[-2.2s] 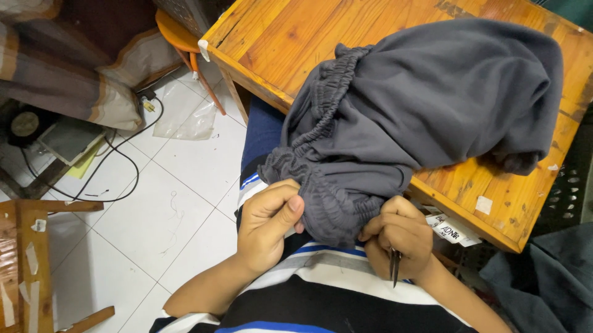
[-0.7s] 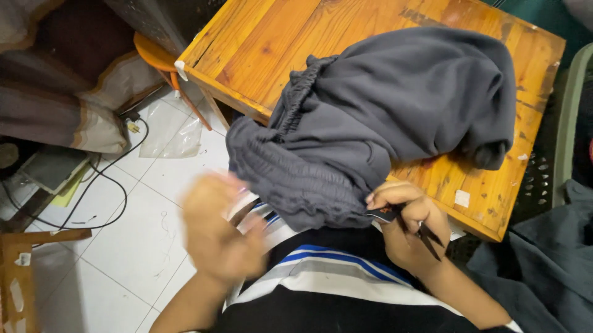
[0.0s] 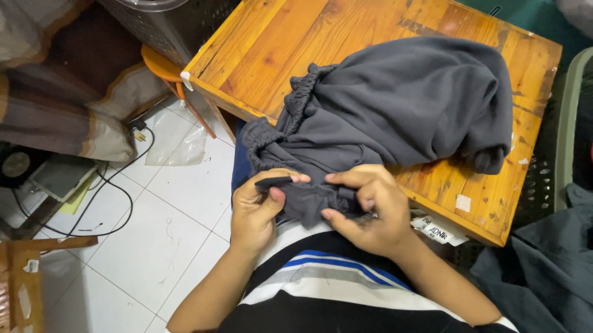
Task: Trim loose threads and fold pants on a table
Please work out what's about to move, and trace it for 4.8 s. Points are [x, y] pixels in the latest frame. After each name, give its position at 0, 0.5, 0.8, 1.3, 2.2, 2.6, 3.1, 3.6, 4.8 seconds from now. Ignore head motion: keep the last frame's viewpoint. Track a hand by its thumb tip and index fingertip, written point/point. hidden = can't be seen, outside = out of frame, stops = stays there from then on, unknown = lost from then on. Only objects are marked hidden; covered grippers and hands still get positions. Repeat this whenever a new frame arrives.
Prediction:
dark gray pants: [380, 120] [377, 123] [379, 122] [369, 136] [333, 61] [316, 9] outside outside outside
black thread snips: [368, 216] [388, 255] [388, 238] [487, 169] [468, 28] outside outside outside outside
left hand: [280, 185]/[297, 182] [309, 232]/[318, 242] [323, 245]/[335, 242] [281, 176]/[273, 156] [148, 64]/[215, 114] outside/[212, 67] outside outside outside
right hand: [320, 208]/[363, 215] [348, 211]/[385, 241] [352, 208]/[380, 229] [510, 172]/[477, 168] [426, 45]/[437, 22] [311, 5]/[304, 14] outside outside outside

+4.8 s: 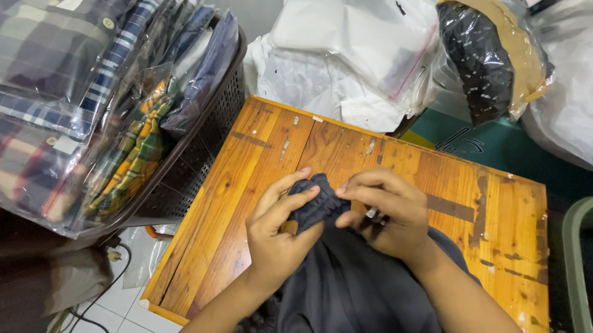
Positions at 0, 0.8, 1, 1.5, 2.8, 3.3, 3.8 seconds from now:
dark gray pants: [352, 282] [355, 289] [357, 288] [365, 287] [369, 289] [363, 281] [359, 283]
black thread snips: [375, 216] [360, 221] [370, 216] hidden hidden [375, 199] [377, 184]
left hand: [319, 212]/[316, 190] [330, 212]/[316, 203] [332, 213]/[318, 198] [332, 209]/[329, 192] [341, 210]/[341, 195] [336, 208]/[324, 190] [315, 207]/[295, 225]
right hand: [338, 219]/[339, 191] [367, 222]/[344, 217] [347, 202]/[349, 218] [369, 186]/[385, 213] [356, 191]/[381, 219] [328, 230]/[370, 207] [329, 203]/[372, 196]

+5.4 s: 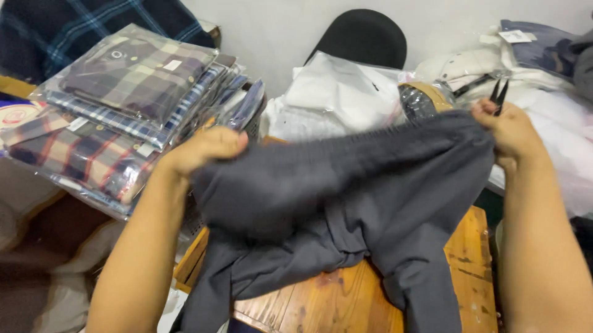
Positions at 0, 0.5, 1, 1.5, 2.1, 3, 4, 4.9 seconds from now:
dark gray pants: [338, 203] [338, 187] [405, 68] [338, 225] [343, 237] [337, 245] [343, 233] [340, 244]
black thread snips: [498, 96] [475, 131] [449, 209] [426, 280] hidden hidden [461, 228] [359, 180]
left hand: [252, 153]/[245, 161] [253, 94]/[233, 69] unknown
right hand: [471, 112]/[490, 113] [452, 155]/[486, 137] [548, 115]/[591, 99] [397, 298]/[428, 273] outside [409, 234]/[432, 225] [449, 219]/[460, 232] [346, 186]/[359, 186]

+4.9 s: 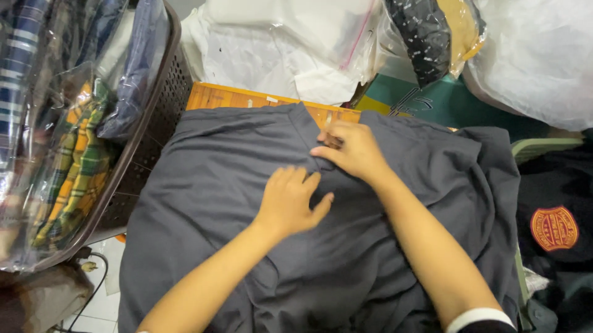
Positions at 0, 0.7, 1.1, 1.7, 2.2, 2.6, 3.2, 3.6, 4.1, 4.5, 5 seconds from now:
dark gray pants: [320, 236] [318, 236] [316, 228] [319, 242] [321, 235] [315, 238] [319, 229] [320, 227] [330, 229] [336, 225] [333, 225]
black thread snips: [334, 142] [358, 103] [371, 149] [393, 166] [412, 165] [413, 170] [394, 168] [396, 168] [406, 163] [406, 155] [415, 157]
left hand: [333, 207]/[322, 185] [345, 210]/[349, 187] [378, 254]/[375, 225] [175, 166]/[188, 149] [168, 166]/[180, 168] [163, 179]/[184, 168] [219, 149]/[210, 144] [205, 138]/[205, 142] [117, 129]/[117, 129] [244, 165]/[241, 141] [166, 138]/[172, 131]
right hand: [318, 153]/[335, 150] [342, 100]/[352, 91] [351, 151]/[369, 156] [374, 166]/[398, 171] [380, 171]/[411, 173] [385, 184]/[418, 177] [371, 170]/[399, 176] [371, 168]/[398, 174] [378, 176]/[409, 170] [386, 147]/[402, 159] [397, 148]/[418, 158]

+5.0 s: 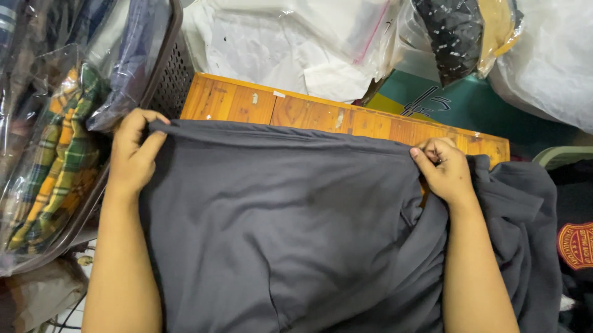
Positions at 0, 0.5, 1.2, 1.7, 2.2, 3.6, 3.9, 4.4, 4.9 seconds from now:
dark gray pants: [343, 236] [333, 235] [340, 239] [332, 237] [343, 230] [342, 233] [344, 249] [341, 233] [342, 234]
black thread snips: [435, 163] [457, 155] [358, 182] [353, 183] [382, 162] outside outside outside outside
left hand: [160, 133]/[167, 126] [147, 112]/[141, 130] [272, 176]/[271, 136] [266, 171]/[262, 130] [265, 171]/[260, 127] [145, 275]/[139, 267] [231, 188]/[229, 177] [220, 179]/[216, 182] [172, 197]/[175, 205]
right hand: [415, 152]/[439, 163] [431, 147]/[449, 160] [337, 181]/[361, 186] [333, 171]/[355, 189] [371, 158]/[386, 158] outside/[456, 322] outside outside [441, 325]/outside

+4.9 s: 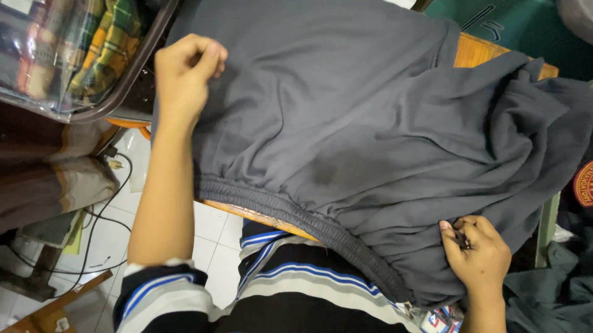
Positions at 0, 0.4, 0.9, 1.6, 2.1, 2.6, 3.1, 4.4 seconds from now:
dark gray pants: [366, 139] [355, 133] [353, 130] [357, 128] [358, 129] [357, 134] [358, 136] [368, 145]
left hand: [220, 51]/[222, 61] [233, 223]/[227, 227] [238, 229]/[246, 234] [236, 223]/[250, 211] [258, 241]/[255, 224] [266, 235]/[275, 244] [305, 258]/[300, 247] [260, 247]/[229, 258]
right hand: [446, 222]/[457, 236] [447, 218]/[458, 236] [453, 215]/[459, 231] [453, 213]/[459, 230] [452, 211]/[460, 228] [453, 215]/[461, 231] [455, 216]/[463, 234] [460, 220]/[467, 236]

